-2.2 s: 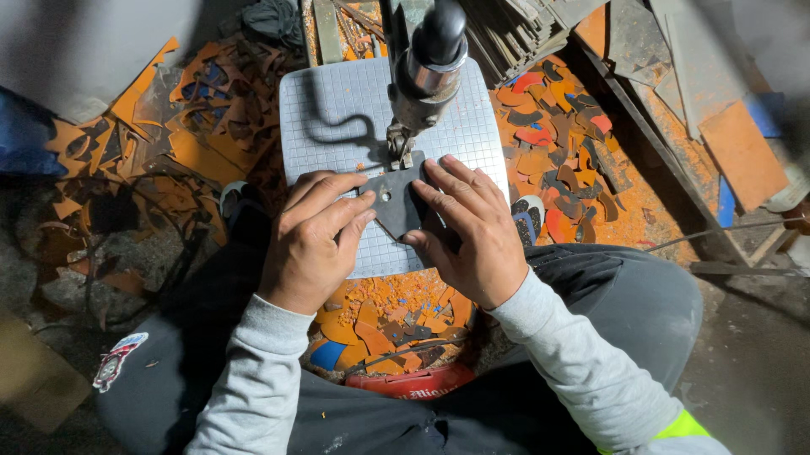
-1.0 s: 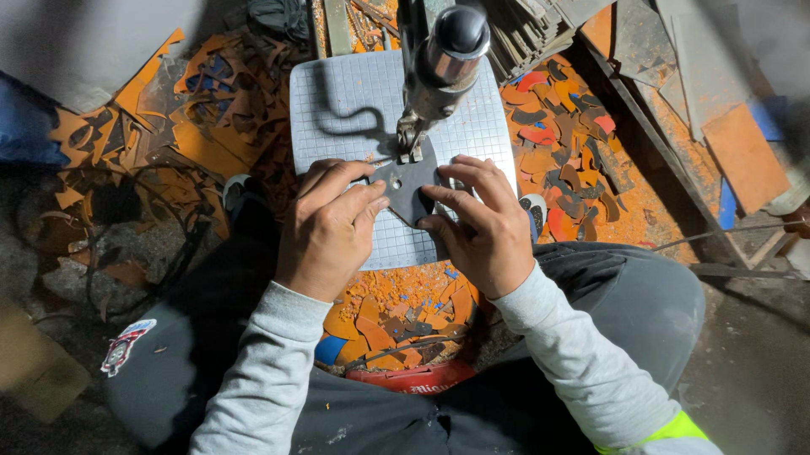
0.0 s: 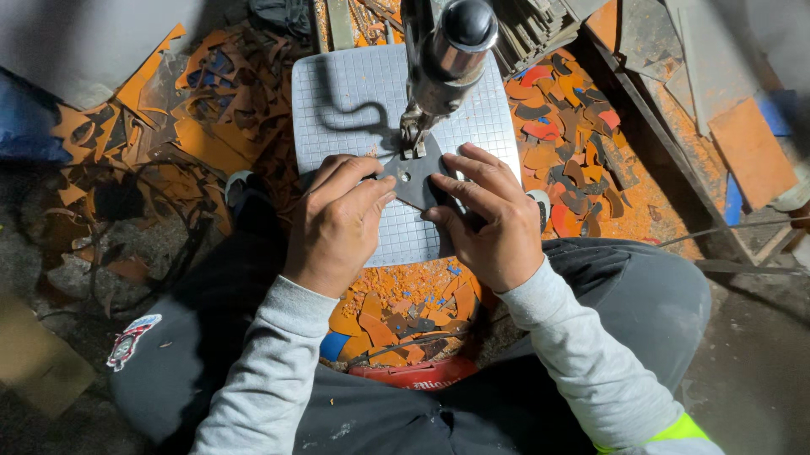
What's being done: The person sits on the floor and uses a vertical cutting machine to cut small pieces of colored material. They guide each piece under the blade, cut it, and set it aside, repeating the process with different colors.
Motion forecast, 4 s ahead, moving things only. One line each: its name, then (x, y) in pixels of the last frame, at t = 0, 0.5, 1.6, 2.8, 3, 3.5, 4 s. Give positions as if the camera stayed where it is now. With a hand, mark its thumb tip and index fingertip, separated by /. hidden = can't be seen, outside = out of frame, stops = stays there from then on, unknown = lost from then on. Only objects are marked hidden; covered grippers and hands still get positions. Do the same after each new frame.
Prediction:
dark gray sheet piece: (416, 174) (420, 170) (422, 164) (417, 153) (416, 152) (412, 146) (407, 139)
left hand: (390, 194)/(391, 181) (394, 191)/(394, 180) (397, 186)/(392, 178) (402, 182)/(395, 173) (402, 179)/(393, 171) (402, 175)/(393, 166) (399, 174)/(389, 163)
right hand: (432, 214)/(434, 177) (440, 206)/(438, 174) (443, 192)/(441, 164) (446, 174)/(441, 151) (445, 174)/(439, 151) (444, 166)/(441, 144) (442, 160)/(438, 138)

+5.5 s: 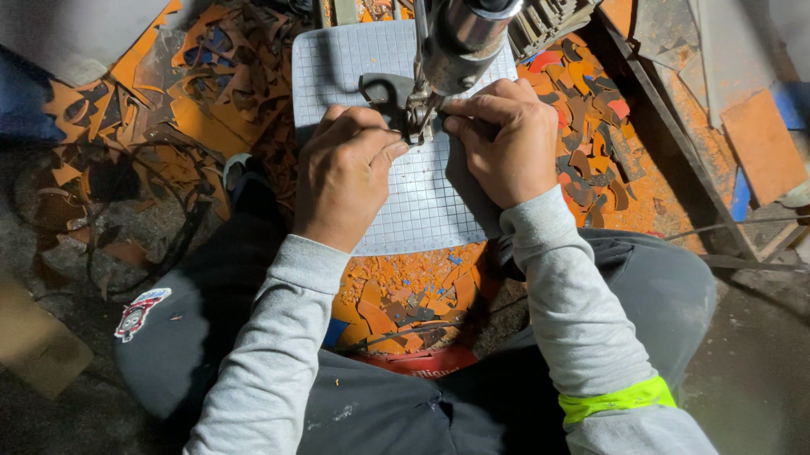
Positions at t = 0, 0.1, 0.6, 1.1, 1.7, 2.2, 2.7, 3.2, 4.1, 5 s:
dark gray sheet piece: (397, 99) (398, 97) (400, 88) (459, 98) (568, 99) hidden hidden hidden hidden hidden
orange curved sheet piece: hidden hidden hidden hidden hidden hidden hidden hidden (449, 194) (433, 169)
left hand: (404, 146)/(397, 138) (402, 144)/(396, 138) (404, 138)/(395, 137) (261, 103)/(247, 105) (260, 148)/(243, 150) (322, 225)/(317, 218) (344, 234)/(339, 234) (429, 261)/(439, 273) (417, 230)/(424, 188) (422, 204)/(412, 189)
right hand: (450, 126)/(449, 103) (449, 126)/(448, 103) (448, 118)/(449, 102) (486, 99)/(482, 84) (600, 107)/(605, 126) (434, 222)/(436, 212) (395, 259)/(389, 249) (415, 282)/(414, 254) (484, 234)/(459, 208) (448, 191)/(454, 145)

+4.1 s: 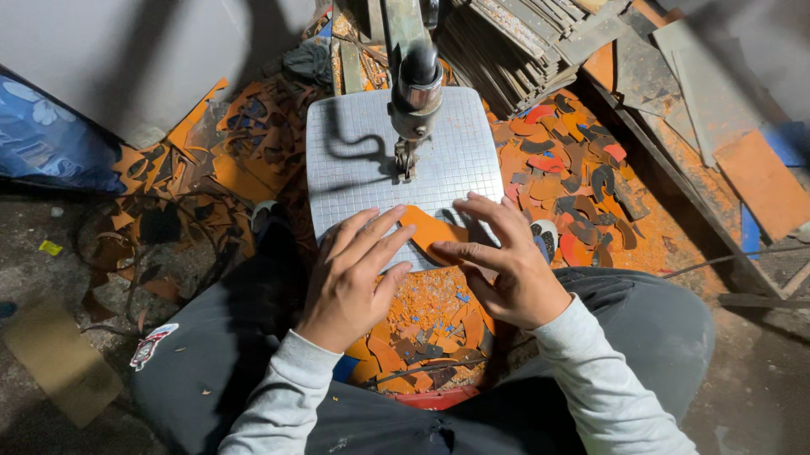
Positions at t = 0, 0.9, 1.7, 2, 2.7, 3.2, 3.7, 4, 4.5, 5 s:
orange curved sheet piece: (432, 234) (416, 212) (409, 206) (409, 206) (410, 206) (412, 205) (414, 204) (412, 201) (415, 198) (418, 193)
left hand: (405, 267)/(408, 230) (408, 243)/(397, 230) (402, 242)/(396, 225) (402, 243)/(396, 225) (389, 243)/(389, 235) (398, 240)/(396, 233) (399, 240)/(396, 231) (399, 240)/(397, 231) (405, 239)/(400, 228) (414, 233)/(408, 225)
right hand: (468, 270)/(439, 246) (431, 231)/(433, 191) (428, 220)/(428, 186) (430, 219)/(427, 185) (431, 216)/(428, 182) (435, 213)/(430, 177) (436, 209)/(432, 175) (434, 206)/(432, 185) (421, 226)/(436, 189) (428, 220)/(434, 183)

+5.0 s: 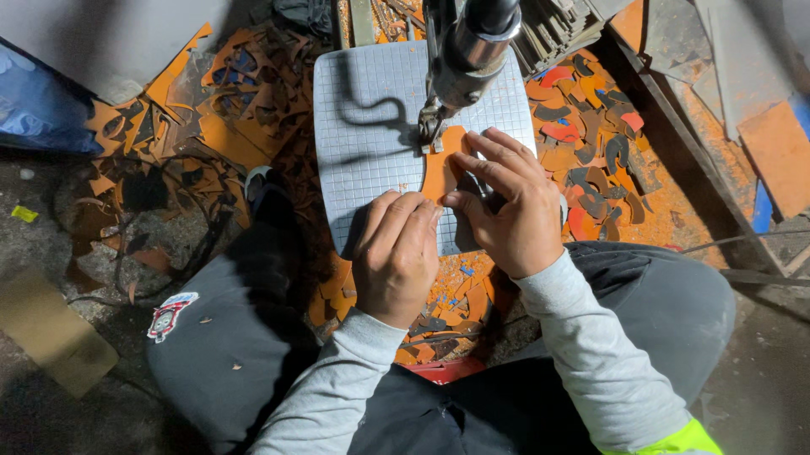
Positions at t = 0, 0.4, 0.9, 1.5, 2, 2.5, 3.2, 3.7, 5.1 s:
orange curved sheet piece: (440, 166) (442, 160) (443, 156) (444, 156) (440, 154) (439, 152) (439, 148) (439, 145) (436, 136)
left hand: (434, 211)/(429, 202) (437, 209)/(435, 201) (440, 202)/(435, 194) (426, 211)/(431, 192) (403, 148)/(397, 73) (394, 147)/(409, 89) (395, 145)/(410, 86) (387, 142)/(401, 90) (391, 134)/(408, 100)
right hand: (449, 197)/(458, 155) (451, 196)/(458, 150) (455, 190)/(458, 153) (444, 203)/(454, 160) (442, 199)/(451, 158) (445, 194)/(448, 154) (443, 189)/(446, 151) (446, 186)/(448, 148) (445, 172)/(450, 141)

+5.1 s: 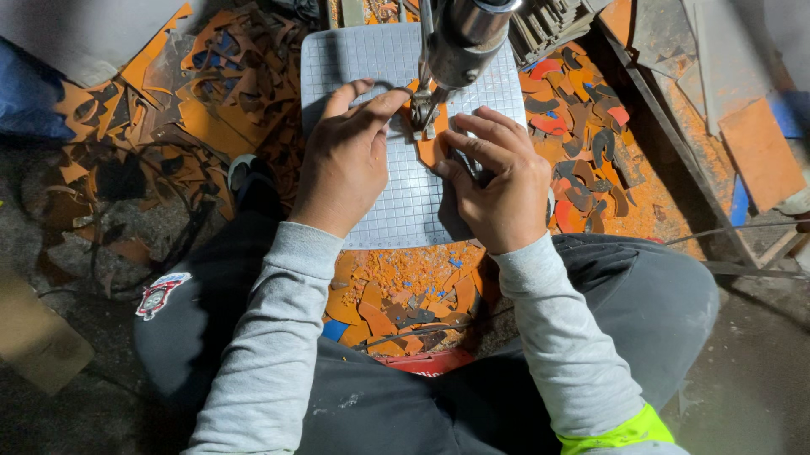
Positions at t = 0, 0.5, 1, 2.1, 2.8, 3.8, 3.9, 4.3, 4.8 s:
orange curved sheet piece: (432, 126) (426, 119) (419, 112) (408, 96) (403, 90) (396, 80) (394, 76) (406, 70) (424, 47)
left hand: (386, 125)/(403, 89) (379, 132)/(397, 111) (375, 134)/(393, 113) (371, 130)/(386, 108) (369, 130)/(385, 107) (373, 135)/(383, 105) (375, 129)/(384, 101) (370, 114)/(378, 90) (389, 109)/(395, 96)
right hand: (440, 164)/(446, 132) (447, 158)/(450, 130) (449, 155)/(448, 128) (446, 143)/(446, 117) (447, 137)/(445, 113) (446, 117)/(450, 100) (451, 103)/(465, 97) (479, 78)/(488, 69) (468, 59)/(489, 39)

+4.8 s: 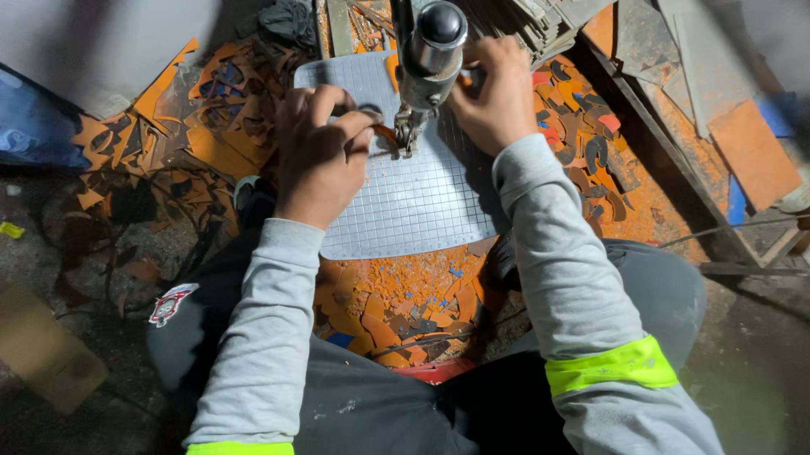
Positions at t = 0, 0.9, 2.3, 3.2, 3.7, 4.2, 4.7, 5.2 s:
orange curved sheet piece: hidden hidden (417, 271) (413, 201) (404, 190) stops
left hand: (368, 131)/(372, 118) (332, 245)/(330, 235) (379, 253)/(404, 275) (384, 239)/(378, 220) (386, 229)/(381, 216) stops
right hand: (444, 80)/(463, 61) (510, 156)/(511, 154) (444, 284)/(452, 275) (450, 231)/(462, 192) (428, 210)/(429, 172) (423, 207)/(429, 167) stops

